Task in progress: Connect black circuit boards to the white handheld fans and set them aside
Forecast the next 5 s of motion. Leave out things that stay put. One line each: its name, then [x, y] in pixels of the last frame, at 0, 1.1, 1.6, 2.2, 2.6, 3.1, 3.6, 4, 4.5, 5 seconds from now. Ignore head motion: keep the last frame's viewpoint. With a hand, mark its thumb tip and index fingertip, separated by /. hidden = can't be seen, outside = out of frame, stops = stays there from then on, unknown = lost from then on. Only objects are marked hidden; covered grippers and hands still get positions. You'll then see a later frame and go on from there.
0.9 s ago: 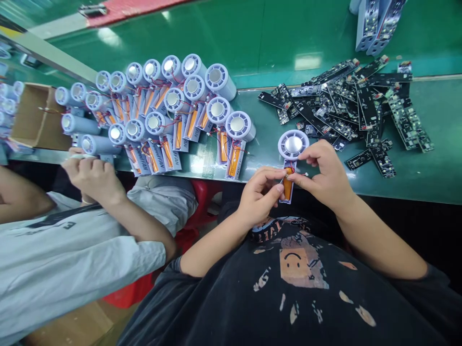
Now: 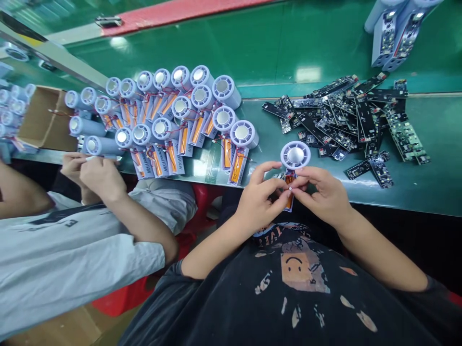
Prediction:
black circuit board: hidden hidden hidden [305, 203] [308, 207] [304, 198] [301, 196] [312, 201] [317, 189] [322, 188]
left hand: [286, 190]/[286, 191] [282, 185]/[288, 177] [284, 191]/[292, 183] [286, 195]/[296, 171] [291, 186]/[297, 184] [281, 180]/[282, 174] [280, 182]/[279, 177] [283, 181]/[286, 175] [288, 172]/[291, 170] [289, 164]/[292, 149]
right hand: [292, 189]/[289, 175] [292, 179]/[289, 183] [289, 178]/[296, 181] [291, 197]/[296, 208] [298, 205]/[293, 205] [297, 196]/[286, 195] [295, 198]/[287, 199] [298, 186]/[293, 191] [306, 178]/[300, 184] [312, 176]/[306, 182]

